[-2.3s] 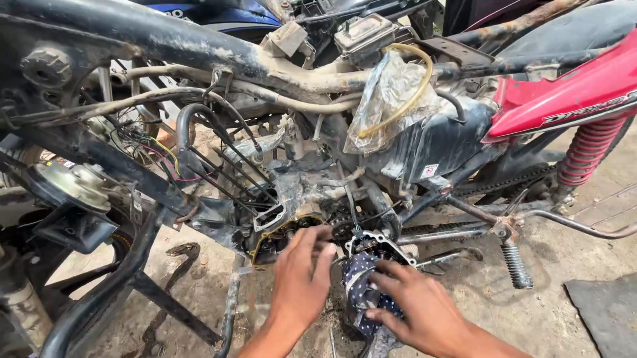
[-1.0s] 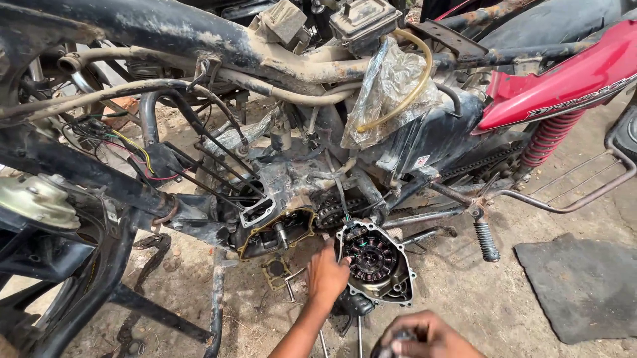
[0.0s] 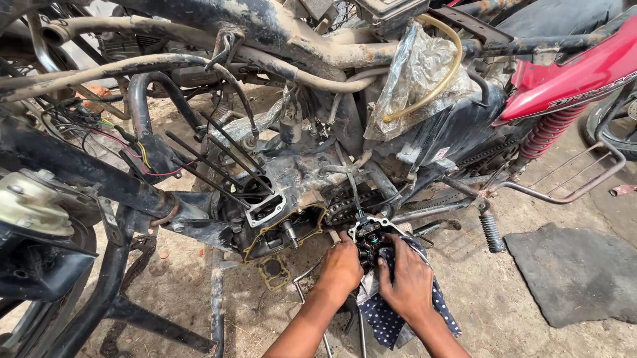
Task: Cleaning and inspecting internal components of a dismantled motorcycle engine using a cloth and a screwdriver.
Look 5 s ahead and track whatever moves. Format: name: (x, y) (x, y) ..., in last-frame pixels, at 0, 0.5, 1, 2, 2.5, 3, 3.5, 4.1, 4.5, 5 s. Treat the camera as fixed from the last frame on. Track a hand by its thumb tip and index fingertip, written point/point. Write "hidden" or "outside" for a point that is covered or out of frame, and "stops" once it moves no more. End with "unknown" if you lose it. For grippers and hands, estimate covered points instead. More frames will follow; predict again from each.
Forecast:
navy polka-dot cloth: (398, 313) (426, 280) (424, 274) (429, 283) (396, 287) outside (412, 308) (399, 325) (406, 328) outside
left hand: (354, 261)/(341, 239) (356, 261)/(345, 241) (356, 261)/(343, 243) (358, 260)/(341, 235) (350, 259)/(338, 226) (350, 258)/(341, 231) (350, 260)/(348, 248) (350, 260)/(343, 243) (349, 261)/(342, 245) (350, 261)/(344, 253)
right hand: (380, 262)/(394, 236) (371, 256)/(383, 234) (362, 264)/(369, 236) (366, 264)/(381, 236) (388, 276)/(413, 258) (386, 338)/(387, 326) (416, 299)/(413, 276) (403, 314)/(386, 291) (419, 313)/(401, 295) (423, 349)/(405, 329)

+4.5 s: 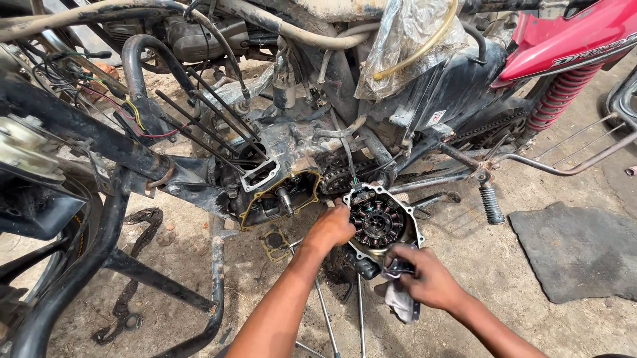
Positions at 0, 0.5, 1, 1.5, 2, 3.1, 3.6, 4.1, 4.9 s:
navy polka-dot cloth: (400, 290) (392, 328) (411, 298) (360, 277) (357, 272) (395, 275) (393, 269) (385, 271) (348, 299)
left hand: (346, 229)/(340, 214) (347, 229)/(342, 222) (349, 230)/(340, 220) (346, 230)/(335, 209) (346, 233)/(341, 229) (358, 265)/(361, 250) (384, 299)/(402, 271) (370, 300)/(387, 274) (314, 263)/(318, 243)
right hand: (413, 276)/(395, 259) (416, 311)/(399, 293) (410, 267)/(409, 260) (383, 294)/(364, 274) (372, 297)/(354, 260) (444, 314)/(438, 299) (440, 332)/(424, 316) (436, 343)/(420, 328) (421, 357)/(391, 344)

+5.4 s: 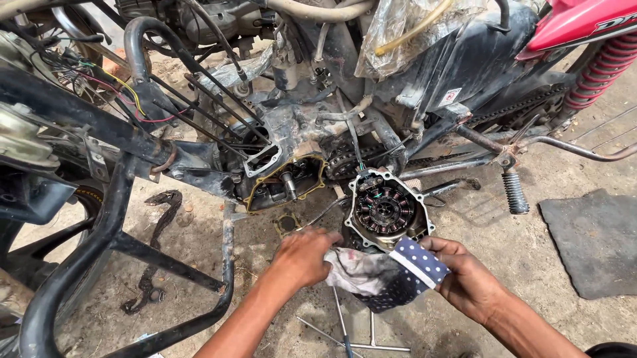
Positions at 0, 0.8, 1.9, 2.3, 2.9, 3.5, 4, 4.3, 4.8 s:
navy polka-dot cloth: (383, 273) (378, 296) (376, 241) (379, 241) (373, 241) (373, 241) (366, 247) (343, 296) (329, 293)
left hand: (324, 270)/(337, 240) (365, 297)/(364, 270) (337, 254)/(328, 225) (348, 249)/(336, 215) (353, 247)/(331, 210) (348, 251)/(333, 212) (354, 236)/(333, 211) (349, 262)/(348, 244) (327, 248)/(336, 245)
right hand: (415, 271)/(402, 261) (410, 284)/(392, 248) (370, 278)/(355, 218) (361, 278)/(356, 221) (366, 261)/(364, 224) (371, 264)/(362, 216) (371, 258)/(368, 238) (381, 336)/(374, 332) (346, 337)/(346, 322)

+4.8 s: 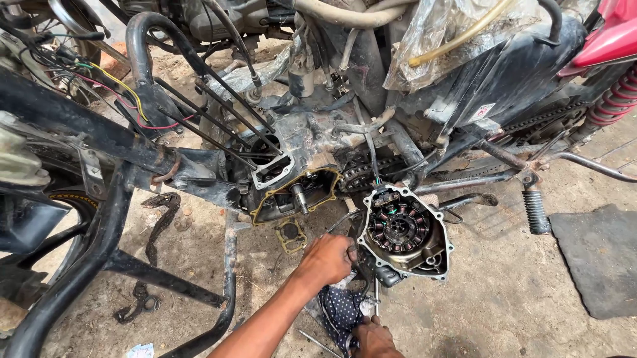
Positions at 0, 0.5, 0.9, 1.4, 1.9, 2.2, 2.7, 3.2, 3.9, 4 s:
navy polka-dot cloth: (341, 310) (341, 314) (322, 323) (303, 329) (287, 324) (305, 311) (350, 292) (373, 343) (314, 259) (313, 262)
long green-handled screwdriver: (324, 347) (324, 347) (324, 347) (359, 354) outside (396, 353) (471, 338) (511, 273) (519, 290) (507, 293)
left hand: (340, 262)/(350, 259) (343, 256)/(344, 250) (351, 311)/(357, 280) (303, 305)/(308, 297) (292, 280)/(286, 268) (312, 270)/(292, 274) (403, 331)/(392, 295) (404, 310)/(384, 328) (355, 273)/(371, 266) (355, 273)/(375, 252)
right hand: (354, 351)/(354, 336) outside/(358, 346) (343, 305)/(341, 291) outside outside/(372, 355) (406, 355)/outside (466, 345)/(468, 348) (560, 293)/(580, 269) (481, 274)/(464, 265) (474, 276)/(450, 259)

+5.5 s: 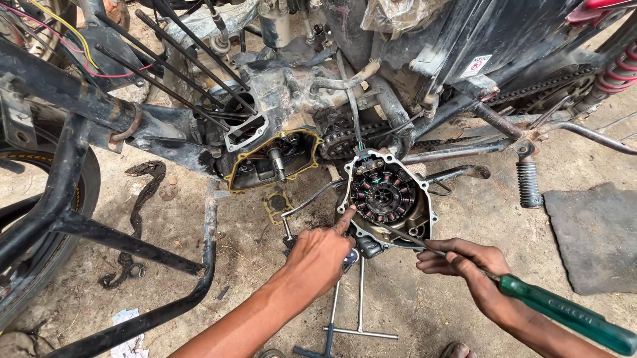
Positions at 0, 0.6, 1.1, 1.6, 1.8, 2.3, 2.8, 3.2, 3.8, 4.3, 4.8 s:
navy polka-dot cloth: (346, 259) (347, 260) (348, 261) (350, 258) (350, 258) (350, 259) (352, 259) (352, 259) (352, 258) (325, 284) (342, 235)
long green-handled screwdriver: (488, 274) (467, 289) (464, 284) (460, 289) (471, 289) (435, 305) (442, 292) (435, 294) (448, 300) (457, 289) (465, 316)
left hand: (318, 256)/(338, 252) (316, 259)/(334, 259) (318, 261)/(327, 262) (317, 256)/(330, 260) (313, 258)/(327, 261) (318, 260)/(330, 262) (316, 255)/(332, 253) (322, 260)/(330, 256) (317, 256)/(333, 257) (308, 260)/(339, 255) (347, 219)/(341, 234)
right hand: (452, 253)/(430, 246) (436, 262)/(419, 251) (436, 259)/(416, 249) (432, 259)/(412, 245) (448, 268)/(424, 253) (415, 279)/(405, 260) (417, 267)/(400, 246) (413, 276)/(399, 253) (430, 278)/(409, 255) (440, 269)/(415, 251) (446, 288)/(413, 274)

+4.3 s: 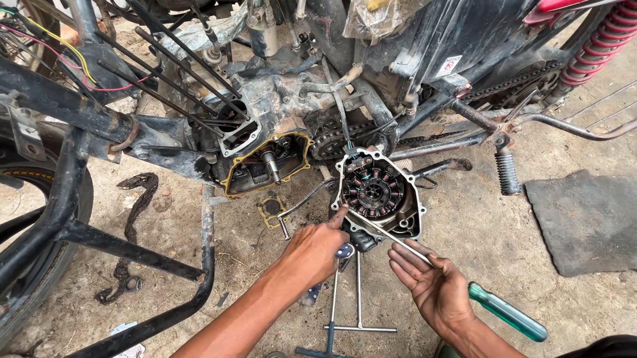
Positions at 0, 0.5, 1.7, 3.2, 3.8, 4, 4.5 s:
navy polka-dot cloth: (323, 278) (337, 230) (332, 249) stops
long green-handled screwdriver: (448, 275) (456, 299) (429, 288) (448, 266) (478, 265) (492, 254) (491, 253)
left hand: (306, 256)/(335, 251) (341, 214)/(336, 230) (342, 206)/(328, 198) (340, 207)/(329, 210) (344, 207)/(330, 207) (345, 206)/(328, 198) (343, 206)/(328, 195)
right hand: (431, 257)/(407, 242) (438, 275)/(406, 265) (421, 271)/(406, 251) (428, 253)/(417, 223) (454, 242)/(438, 222) (458, 229)/(439, 217) (454, 227)/(438, 217)

